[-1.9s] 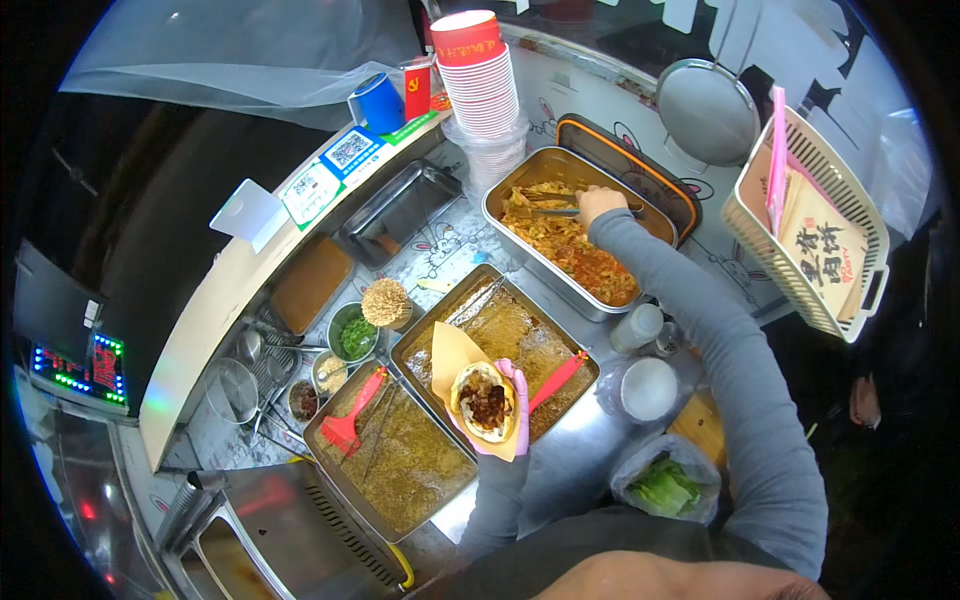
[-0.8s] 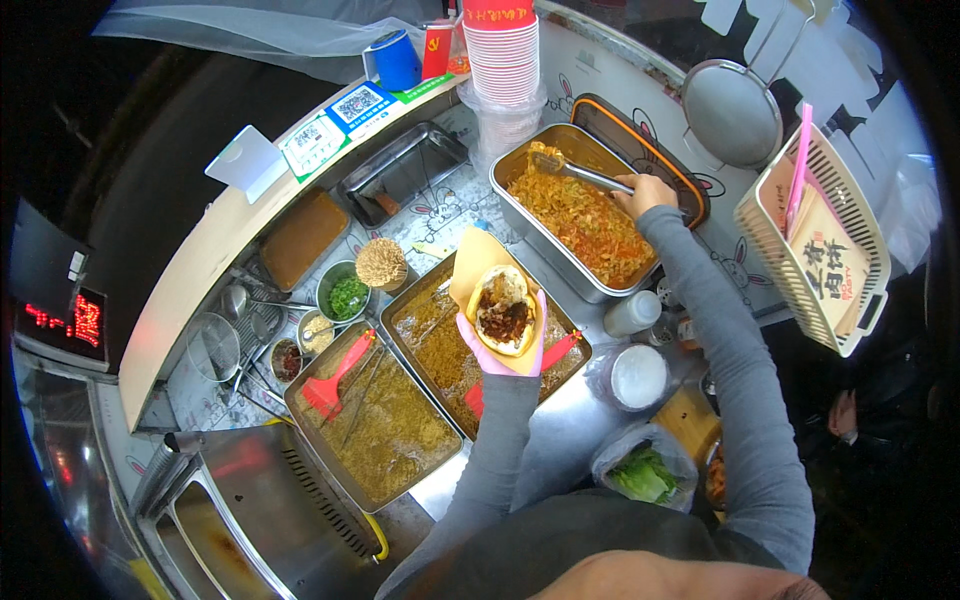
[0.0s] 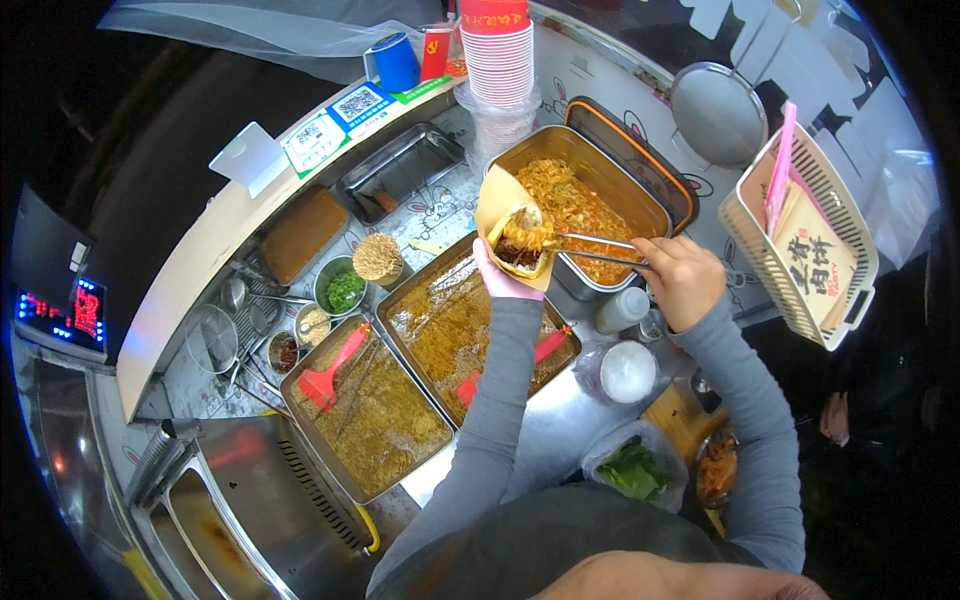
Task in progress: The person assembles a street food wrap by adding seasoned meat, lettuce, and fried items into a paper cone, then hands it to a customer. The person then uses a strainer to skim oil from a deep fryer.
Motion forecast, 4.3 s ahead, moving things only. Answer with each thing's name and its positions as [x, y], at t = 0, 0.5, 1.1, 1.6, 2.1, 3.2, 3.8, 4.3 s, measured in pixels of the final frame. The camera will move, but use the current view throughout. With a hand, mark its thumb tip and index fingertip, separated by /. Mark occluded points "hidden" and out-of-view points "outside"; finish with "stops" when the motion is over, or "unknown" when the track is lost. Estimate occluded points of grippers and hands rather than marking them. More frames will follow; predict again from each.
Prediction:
flatbread wrap in brown paper cone: [519, 235] [521, 239] [528, 245] [535, 263] [534, 260] [523, 409] [587, 508] [520, 497]
metal tongs with dark grips: [591, 247] [594, 271] [603, 270] [606, 271] [602, 286] [610, 240] stops
slim steel tongs: hidden hidden hidden hidden hidden hidden [759, 500] [739, 499]
portion of seasoned shredded filling: [526, 232] [533, 257] [540, 266] [546, 273] [539, 275] [525, 418] [589, 512] [523, 503]
left hand: [478, 237]/[502, 208] [481, 238]/[508, 211] [483, 244]/[518, 215] [494, 260]/[523, 233] [488, 255]/[521, 228] [516, 391]/[536, 366] [565, 505]/[599, 472] [490, 493]/[525, 458]
right hand: [651, 269]/[643, 241] [646, 288]/[631, 256] [654, 289]/[646, 261] [665, 289]/[653, 259] [648, 305]/[646, 283] [774, 466]/[778, 463] [674, 497]/[679, 491] [741, 510]/[759, 489]

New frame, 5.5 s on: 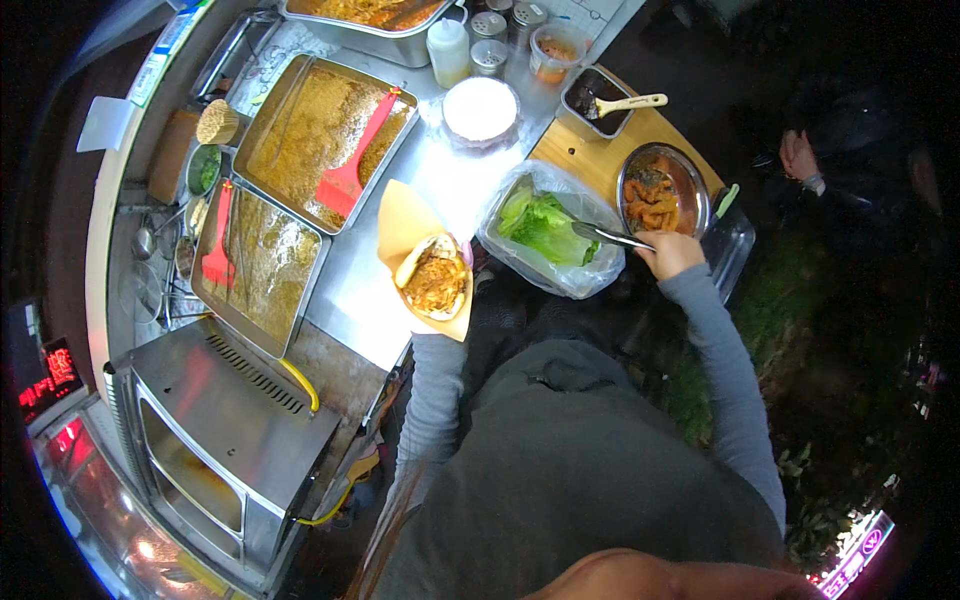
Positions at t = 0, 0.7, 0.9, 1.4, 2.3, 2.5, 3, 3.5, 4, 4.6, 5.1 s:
flatbread wrap in brown paper cone: [430, 271] [519, 233] [514, 222] [520, 218] [541, 222] [532, 222] [567, 229] [593, 215] [621, 189] [654, 190] [636, 182]
slim steel tongs: [610, 235] [576, 236] [606, 235] [583, 221] [609, 252] [724, 241] [680, 186] [681, 189] [768, 213] [751, 200] [753, 182]
green lettuce leaf: [543, 225] [500, 235] [506, 229] [501, 226] [543, 233] [514, 230] [546, 238] [571, 224] [608, 195] [627, 192] [604, 183]
bunch of fried chicken strips: [654, 201] [654, 201] [654, 201] [654, 201] [654, 201] [654, 201] [654, 201] [662, 194] [731, 189] [711, 186] [715, 173]
portion of seasoned shredded filling: [437, 282] [518, 260] [514, 251] [524, 241] [541, 252] [536, 244] [570, 252] [594, 238] [621, 212] hidden hidden
left hand: [385, 270]/[429, 238] [505, 225]/[522, 204] [515, 225]/[521, 194] [503, 215]/[529, 188] [511, 206]/[547, 194] [503, 204]/[534, 194] [543, 211]/[575, 202] [555, 203]/[605, 189] [610, 178]/[622, 173] [632, 174]/[654, 171] [618, 168]/[641, 163]
right hand: [638, 247]/[639, 238] [627, 252]/[620, 221] [661, 264]/[659, 226] [638, 248]/[624, 214] [644, 278]/[639, 248] [727, 281]/[746, 242] [689, 196]/[686, 184] [700, 203]/[699, 191] [781, 247]/[787, 222] [759, 232]/[756, 206] [752, 212]/[748, 188]

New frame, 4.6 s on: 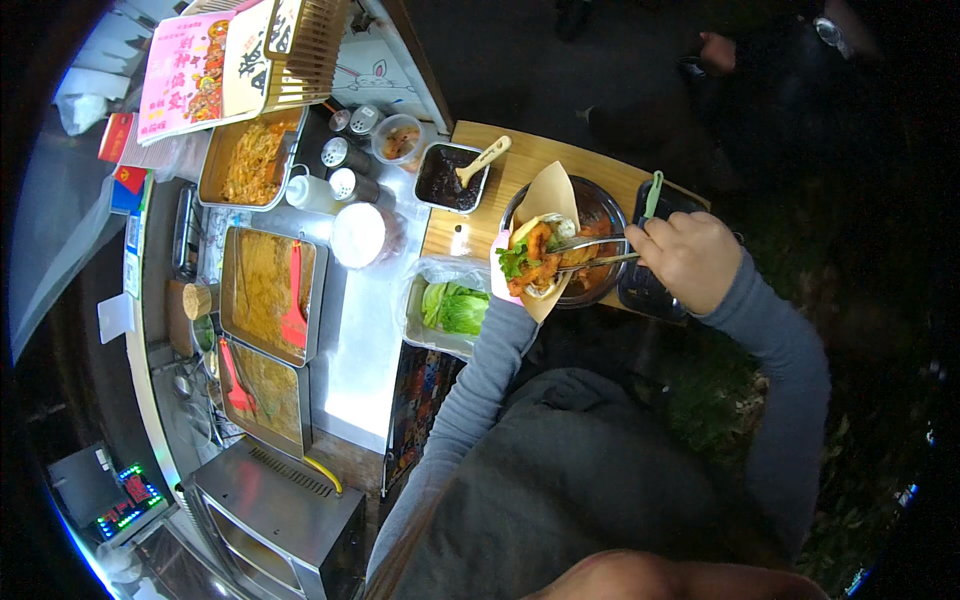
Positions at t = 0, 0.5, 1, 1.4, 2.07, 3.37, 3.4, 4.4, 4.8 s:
flatbread wrap in brown paper cone: [543, 244] [535, 235] [536, 234] [547, 236] [543, 233] [476, 263] [477, 264] [544, 244] [551, 239]
slim steel tongs: [594, 252] [579, 236] [604, 239] [630, 243] [619, 250] [598, 237] [600, 236] [595, 252] [609, 249]
green lettuce leaf: [513, 261] [501, 252] [503, 249] [519, 247] [506, 247] [449, 286] [450, 287] [508, 262] [517, 258]
bunch of fried chicken strips: [538, 258] [536, 243] [541, 241] [568, 238] [548, 251] [481, 272] [481, 273] [535, 258] [551, 247]
left hand: [510, 241]/[539, 222] [510, 231]/[534, 211] [505, 227]/[535, 214] [526, 234]/[537, 213] [512, 235]/[539, 213] [438, 264]/[480, 236] [439, 264]/[481, 236] [530, 239]/[544, 230] [519, 226]/[545, 217]
right hand: [655, 260]/[641, 229] [633, 243]/[620, 214] [669, 250]/[653, 219] [695, 264]/[684, 239] [671, 267]/[662, 236] [630, 231]/[626, 223] [632, 231]/[629, 223] [654, 255]/[641, 232] [669, 256]/[655, 229]

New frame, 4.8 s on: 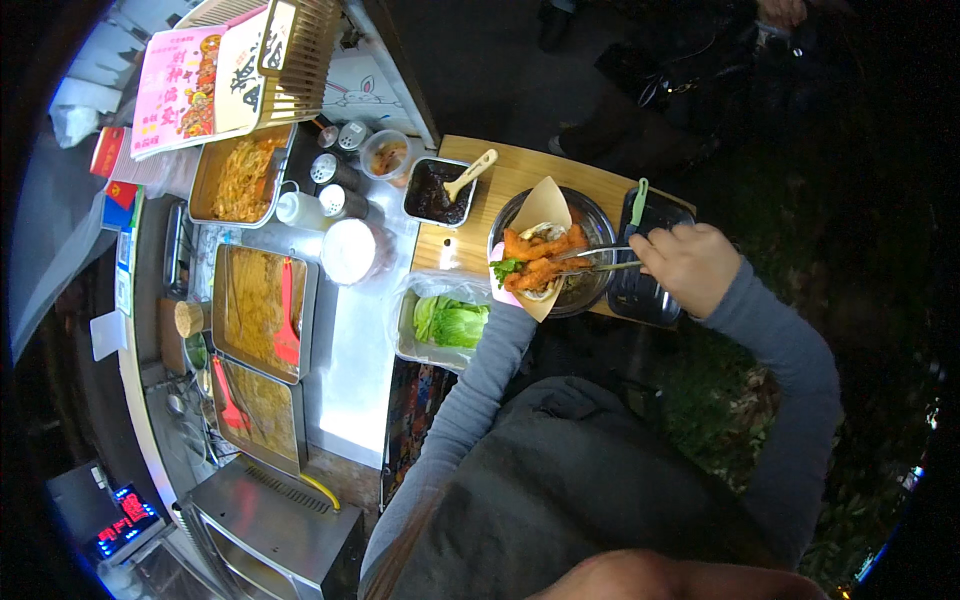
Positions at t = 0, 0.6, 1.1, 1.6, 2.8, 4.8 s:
flatbread wrap in brown paper cone: [540, 250] [536, 243] [537, 242] [552, 243] [547, 234] [448, 278]
slim steel tongs: [598, 258] [604, 252] [644, 248] [591, 264] [624, 242] [585, 259]
green lettuce leaf: [507, 270] [506, 263] [510, 263] [522, 257] [521, 250] [417, 309]
bunch of fried chicken strips: [542, 258] [541, 248] [551, 245] [559, 246] [548, 246] [450, 286]
left hand: [509, 238]/[534, 228] [512, 238]/[533, 225] [502, 231]/[536, 220] [518, 231]/[550, 217] [520, 213]/[544, 203] [430, 275]/[452, 247]
right hand: [658, 262]/[642, 237] [661, 264]/[652, 235] [694, 268]/[693, 239] [645, 270]/[632, 247] [658, 274]/[666, 245] [621, 277]/[623, 245]

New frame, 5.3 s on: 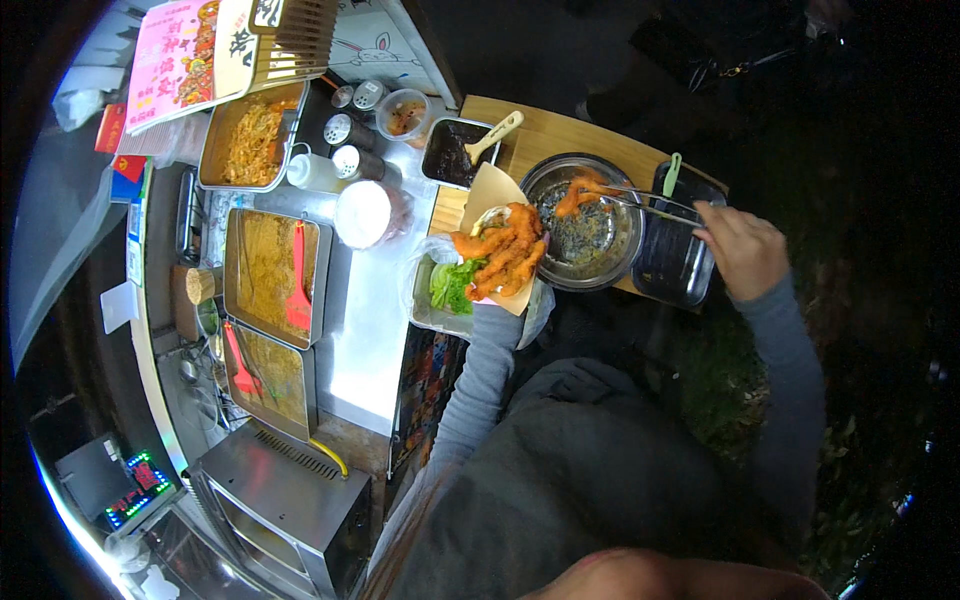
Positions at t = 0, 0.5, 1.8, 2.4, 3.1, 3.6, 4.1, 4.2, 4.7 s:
flatbread wrap in brown paper cone: [499, 244] [544, 236] [526, 251] [514, 259] [533, 284] [512, 287] [374, 272] [347, 246] [347, 215]
slim steel tongs: [654, 206] [647, 235] [601, 257] [597, 230] [586, 224] [576, 220] stops
green lettuce leaf: [466, 274] [500, 265] [493, 275] hidden hidden hidden [339, 261] [317, 235] [331, 192]
bunch of fried chicken strips: [502, 252] [547, 247] [529, 257] [518, 268] [533, 292] [509, 286] [373, 271] [346, 244] [345, 216]
left hand: [467, 245]/[498, 221] [488, 235]/[536, 244] [508, 242]/[537, 221] [529, 257]/[536, 229] [498, 275]/[531, 251] [463, 291]/[490, 258] [326, 272]/[370, 245] [306, 248]/[345, 223] [306, 207]/[341, 194]
right hand: [703, 232]/[704, 202] [696, 261]/[701, 217] [660, 278]/[654, 232] [623, 248]/[622, 213] [540, 215]/[528, 227] [538, 224]/[523, 237] [423, 219]/[410, 227] [402, 199]/[391, 202] [402, 191]/[396, 194]

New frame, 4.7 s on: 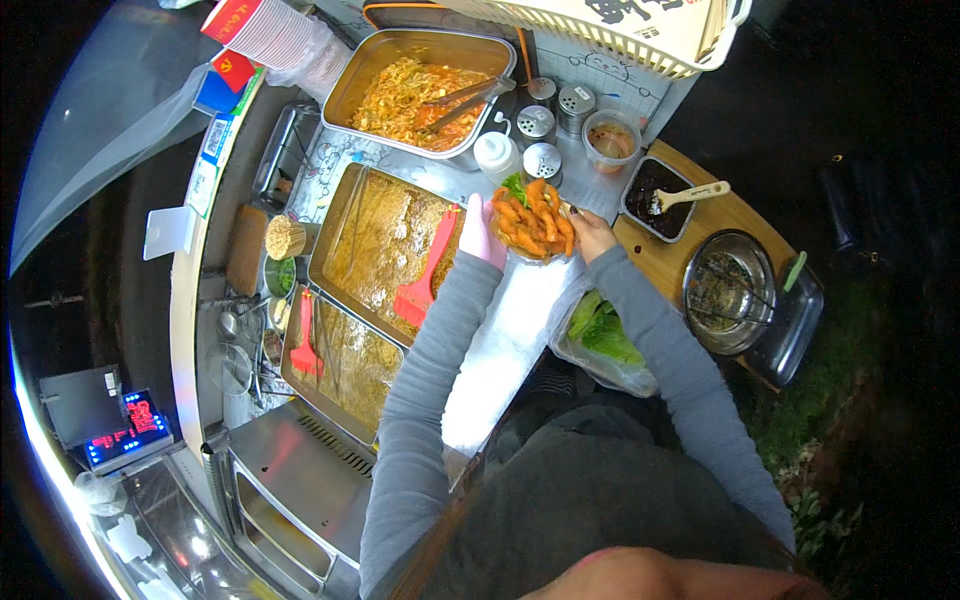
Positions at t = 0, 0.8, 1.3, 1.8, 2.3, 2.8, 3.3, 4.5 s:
flatbread wrap in brown paper cone: [533, 220] [543, 229] [543, 229] [543, 229] [543, 229] [543, 229] [543, 229] [588, 215]
bunch of fried chicken strips: [533, 220] [542, 229] [542, 229] [542, 229] [542, 229] [542, 229] [542, 229] [589, 215]
clear plastic bag: [537, 261] [542, 267] [546, 261] [555, 258] [540, 255] [547, 255] [554, 256] [567, 213]
left hand: [471, 192]/[507, 191] [465, 241]/[473, 231] [496, 245]/[493, 243] [520, 230]/[515, 228] [479, 217]/[492, 223] [493, 249]/[494, 241] [500, 273]/[480, 258] [532, 241]/[528, 227]
right hand: [569, 209]/[557, 209] [605, 214]/[591, 218] [602, 235]/[602, 228] [606, 213]/[604, 206] [601, 211]/[594, 201] [603, 207]/[595, 198] [607, 207]/[598, 191] [620, 198]/[614, 194]

